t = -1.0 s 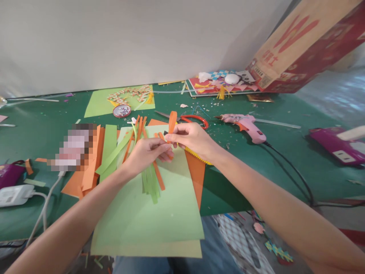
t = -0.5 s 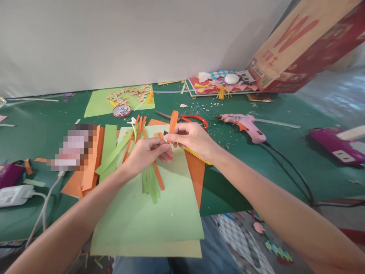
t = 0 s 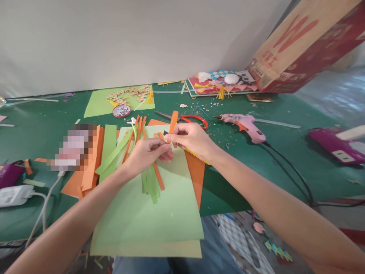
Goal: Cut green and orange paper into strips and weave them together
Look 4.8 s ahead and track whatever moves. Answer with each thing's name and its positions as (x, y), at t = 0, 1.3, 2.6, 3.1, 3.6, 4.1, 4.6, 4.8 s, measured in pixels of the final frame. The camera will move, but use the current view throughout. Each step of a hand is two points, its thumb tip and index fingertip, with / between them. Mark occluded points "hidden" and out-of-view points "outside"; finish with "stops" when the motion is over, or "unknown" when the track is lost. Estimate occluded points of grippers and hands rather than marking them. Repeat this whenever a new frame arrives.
folded orange paper strip: (172, 128) (170, 135) (166, 150) (166, 150) (166, 152) (166, 150) (175, 136) (175, 136)
left hand: (171, 145)/(172, 155) (172, 144)/(172, 155) (173, 144)/(173, 156) (172, 145)/(173, 159) (172, 147)/(174, 160) (173, 144)/(173, 158) (175, 150)/(173, 164) (175, 150)/(174, 165)
right hand: (163, 136)/(175, 142) (160, 139)/(173, 144) (160, 137)/(177, 142) (162, 136)/(174, 141) (162, 131)/(178, 139) (160, 137)/(172, 142) (169, 126)/(184, 134) (170, 124)/(185, 132)

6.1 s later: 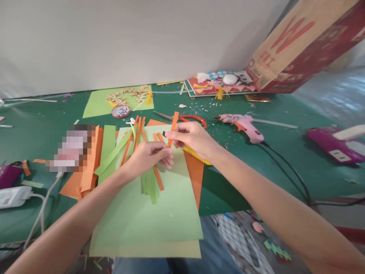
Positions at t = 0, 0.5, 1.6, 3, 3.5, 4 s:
folded orange paper strip: (172, 130) (172, 128) (176, 139) (163, 147) (165, 154) (165, 154)
light green paper strip: hidden hidden hidden hidden (149, 183) (155, 139)
left hand: (174, 149)/(172, 161) (173, 148)/(172, 157) (175, 155)/(170, 168) (122, 109)/(136, 128) (121, 110)/(133, 128) (151, 123)/(154, 141)
right hand: (161, 133)/(176, 142) (160, 138)/(173, 143) (174, 117)/(184, 129) (157, 147)/(168, 151) (138, 196)/(142, 185) (161, 128)/(168, 140)

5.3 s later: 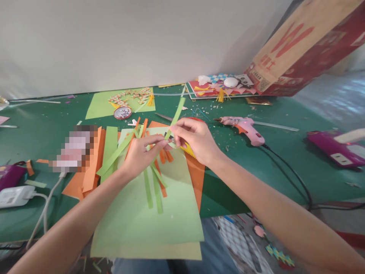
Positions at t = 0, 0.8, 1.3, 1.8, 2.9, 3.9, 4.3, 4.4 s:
light green paper strip: (175, 122) (175, 124) (174, 135) (174, 140) (166, 126) stops
left hand: (168, 141)/(170, 149) (166, 144)/(162, 142) (175, 148)/(173, 155) (181, 158)/(175, 161) (170, 145)/(168, 146) (172, 142)/(168, 142) stops
right hand: (168, 126)/(174, 134) (178, 121)/(174, 121) (169, 129)/(170, 125) (168, 130)/(169, 125) (162, 137)/(169, 137) (161, 136)/(172, 140) stops

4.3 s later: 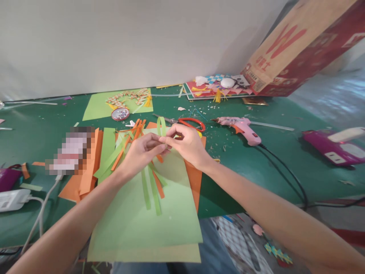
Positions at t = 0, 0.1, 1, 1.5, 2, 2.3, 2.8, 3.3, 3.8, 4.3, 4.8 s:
light green paper strip: (161, 129) (161, 129) (165, 126) (167, 126) (169, 124) (170, 123) (168, 124) stops
left hand: (169, 143)/(164, 144) (169, 144)/(164, 145) (166, 141)/(162, 140) (167, 144)/(162, 140) (168, 144)/(164, 145) (168, 143)/(164, 145) (170, 144)/(167, 148) (170, 145)/(168, 150) stops

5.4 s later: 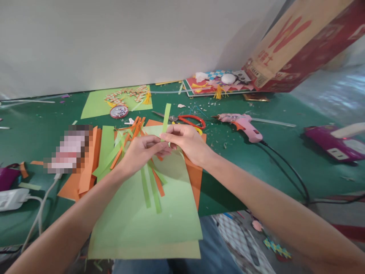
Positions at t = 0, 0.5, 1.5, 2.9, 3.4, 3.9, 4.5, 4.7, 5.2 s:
light green paper strip: (166, 121) (166, 120) (169, 119) (173, 121) (170, 126) (164, 135) (160, 149) (160, 150) (162, 141)
left hand: (170, 142)/(170, 148) (168, 140)/(168, 147) (165, 135)/(170, 146) (166, 142)/(169, 151) (167, 143)/(170, 152) (168, 142)/(171, 154) (170, 144)/(171, 157) stops
right hand: (158, 135)/(167, 141) (160, 135)/(167, 140) (160, 134)/(167, 139) (162, 130)/(173, 137) (158, 134)/(171, 140) (158, 134)/(171, 141) (162, 131)/(171, 136) stops

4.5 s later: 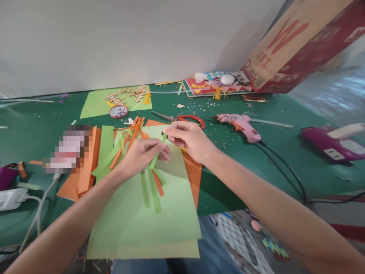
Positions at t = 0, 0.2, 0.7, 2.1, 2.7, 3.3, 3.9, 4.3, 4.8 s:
light green paper strip: (160, 149) (159, 149) (162, 141) hidden (173, 155) (175, 153) (182, 155) stops
light green paper strip: (160, 175) (160, 175) (160, 175) hidden hidden (163, 119) (172, 127) (179, 134) (164, 148)
left hand: (170, 144)/(171, 157) (170, 144)/(170, 157) (169, 143)/(170, 157) (136, 122)/(135, 121) (146, 126)/(149, 127) (156, 127)/(161, 137) (158, 129)/(162, 134) (164, 141)/(161, 147) (167, 146)/(167, 147)
right hand: (162, 131)/(170, 137) (162, 130)/(173, 136) (159, 130)/(171, 137) (151, 177)/(159, 169) (164, 153)/(167, 155) (167, 146)/(175, 151) (163, 148)/(171, 153) (183, 109)/(180, 123) (160, 135)/(161, 142)

